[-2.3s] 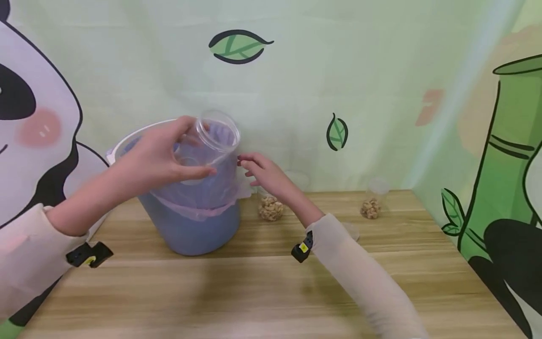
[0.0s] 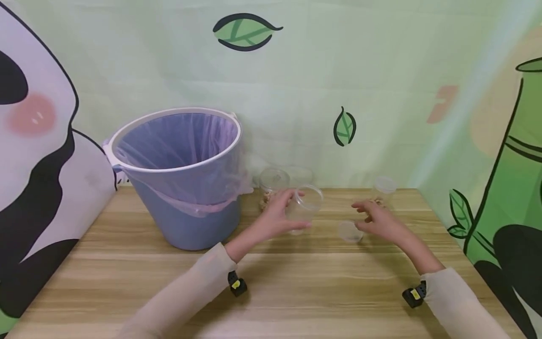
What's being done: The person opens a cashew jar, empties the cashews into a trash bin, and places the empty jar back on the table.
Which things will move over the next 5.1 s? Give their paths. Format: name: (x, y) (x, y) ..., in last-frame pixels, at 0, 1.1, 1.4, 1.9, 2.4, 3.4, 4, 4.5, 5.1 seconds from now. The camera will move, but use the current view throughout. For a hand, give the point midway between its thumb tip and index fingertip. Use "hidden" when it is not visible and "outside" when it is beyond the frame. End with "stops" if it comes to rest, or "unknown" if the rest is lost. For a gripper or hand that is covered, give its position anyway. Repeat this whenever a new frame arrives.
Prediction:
empty clear plastic jar: (303, 208) (316, 204) stops
wider clear jar lid: (351, 232) (340, 217) stops
small clear jar of cashews: (380, 196) (380, 196) (380, 196) (380, 196) (380, 196) (380, 196) (380, 196) (378, 199) (376, 206)
left hand: (301, 206) (314, 198) (315, 199) (312, 193) (331, 187) (356, 200) (366, 196) (371, 196) (376, 204)
right hand: (343, 210) (337, 214) (336, 213) (341, 210) (363, 202) (376, 181) (370, 177) (370, 175) (361, 184)

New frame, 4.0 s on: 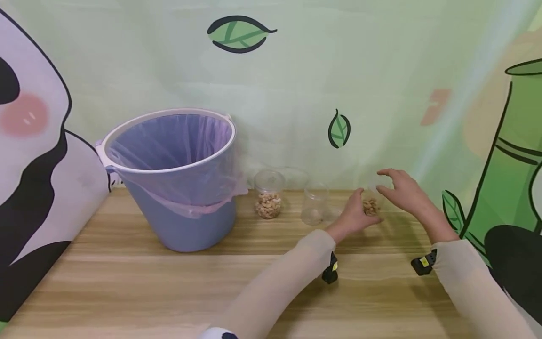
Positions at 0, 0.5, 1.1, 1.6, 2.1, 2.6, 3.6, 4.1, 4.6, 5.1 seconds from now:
small clear jar of cashews: (372, 200) (372, 200) (370, 207) (368, 212) (366, 217) (363, 220) (363, 220) (363, 220) (365, 220) (360, 225)
small translucent jar lid: (379, 184) (379, 184) hidden hidden (367, 197) (368, 203) (368, 201) (368, 200) (372, 201) (368, 203)
left hand: (361, 198) (366, 197) (371, 205) unknown
right hand: (365, 178) (364, 177) (355, 185) (355, 189) (353, 195) (349, 201) (350, 192) (354, 195) (355, 197) (349, 199)

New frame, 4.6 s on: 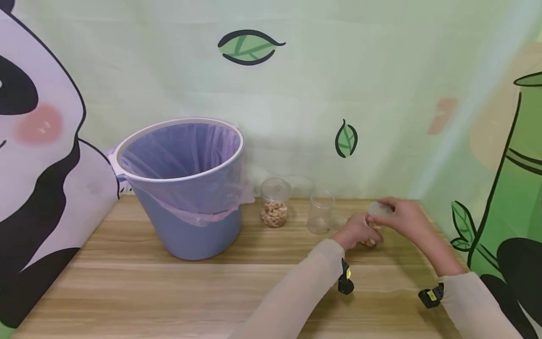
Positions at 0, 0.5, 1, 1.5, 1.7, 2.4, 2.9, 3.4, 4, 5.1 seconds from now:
small clear jar of cashews: (373, 230) (368, 234) (355, 239) (337, 250) (329, 252) (318, 255) (312, 251) stops
small translucent jar lid: (379, 210) (375, 212) (364, 219) (340, 230) (333, 231) (333, 239) (339, 238) (345, 253) (345, 253) (343, 247)
left hand: (371, 229) (367, 230) (354, 238) (344, 246) (338, 246) (320, 256) (315, 251) (311, 252) stops
right hand: (363, 206) (357, 208) (345, 211) (325, 219) (319, 222) (313, 232) (327, 235) (330, 247) (333, 246) (333, 240)

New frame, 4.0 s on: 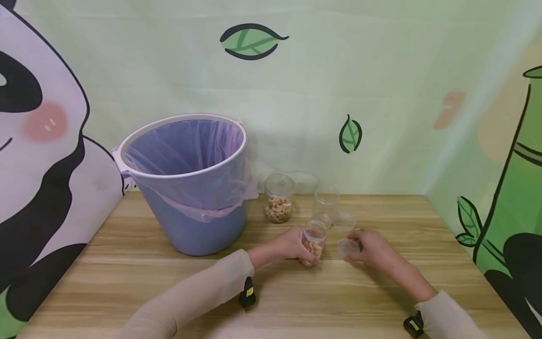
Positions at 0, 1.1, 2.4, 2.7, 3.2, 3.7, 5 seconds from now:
small clear jar of cashews: (313, 244) (312, 244) (277, 234) (273, 230) (255, 222) (248, 202) (194, 90)
left hand: (315, 247) (314, 248) (284, 244) (279, 241) (262, 236) (258, 217) (205, 111)
right hand: (336, 242) (336, 236) (299, 191) (285, 183) (264, 165) (247, 151) (242, 149)

